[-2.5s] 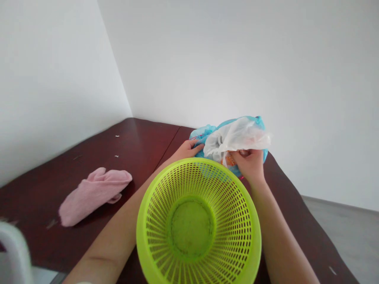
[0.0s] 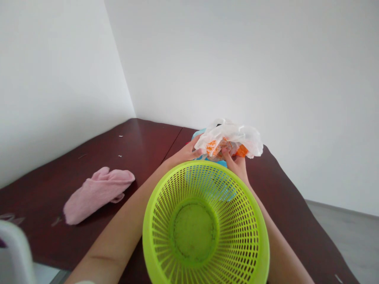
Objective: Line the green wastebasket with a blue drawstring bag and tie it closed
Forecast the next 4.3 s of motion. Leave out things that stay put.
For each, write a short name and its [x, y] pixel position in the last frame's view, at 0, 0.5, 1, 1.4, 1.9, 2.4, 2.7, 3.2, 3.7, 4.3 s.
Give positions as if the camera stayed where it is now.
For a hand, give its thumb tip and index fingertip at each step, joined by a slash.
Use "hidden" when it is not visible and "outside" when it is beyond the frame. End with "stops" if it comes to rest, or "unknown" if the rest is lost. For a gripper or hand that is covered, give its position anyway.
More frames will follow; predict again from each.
white plastic bag with orange print: [230, 140] [211, 134] [174, 127] [176, 145] [172, 146] stops
blue drawstring bag: [214, 167] [206, 163] [208, 165] [219, 168] [219, 168] [225, 168] [217, 165] [233, 159] [360, 209] hidden
left hand: [207, 151]/[210, 139] [191, 127]/[188, 129] [164, 127]/[163, 122] [177, 159]/[170, 154] [193, 149]/[190, 151] [197, 168]/[198, 164] [197, 165]/[193, 159] [198, 148]/[197, 146] [269, 119]/[256, 119] [299, 126]/[332, 109]

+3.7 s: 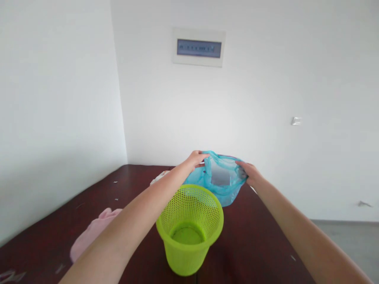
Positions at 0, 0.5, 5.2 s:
blue drawstring bag: [224, 178] [231, 184] [245, 222]
left hand: [214, 155]/[209, 156] [217, 158]/[223, 151] unknown
right hand: [232, 159]/[234, 165] [235, 167]/[240, 152] [228, 211]/[230, 203]

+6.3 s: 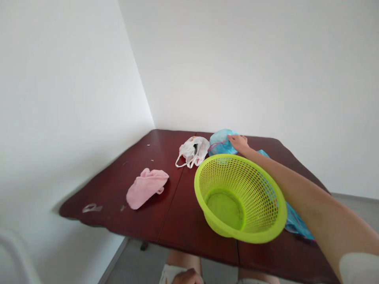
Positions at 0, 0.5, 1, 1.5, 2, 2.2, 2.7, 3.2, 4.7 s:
blue drawstring bag: [223, 143] [230, 142] [231, 140] [232, 146] [228, 147] stops
right hand: [227, 137]/[226, 141] [232, 160]/[234, 156] [245, 140]/[243, 139] [244, 137]/[244, 132] [232, 144]/[232, 140] [228, 142]/[231, 144] [238, 137]/[241, 140] [235, 139]/[238, 141] [242, 133]/[241, 138]

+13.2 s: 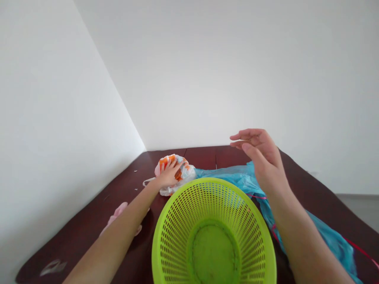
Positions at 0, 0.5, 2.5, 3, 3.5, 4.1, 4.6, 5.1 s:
blue drawstring bag: [237, 176] [237, 176] [369, 128] [316, 209] [284, 258] [264, 241] [257, 204] [293, 244]
right hand: [243, 142]/[240, 136] [247, 141]/[247, 141] unknown

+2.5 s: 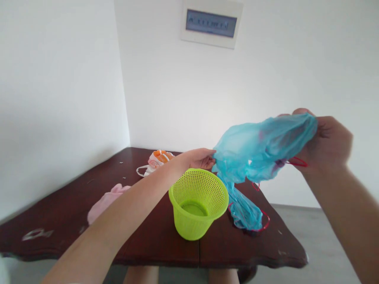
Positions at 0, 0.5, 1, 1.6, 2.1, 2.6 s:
blue drawstring bag: [261, 148] [248, 186] [232, 191] [225, 195] [223, 184] [236, 194]
right hand: [297, 113]/[296, 128] [273, 193]/[271, 183] unknown

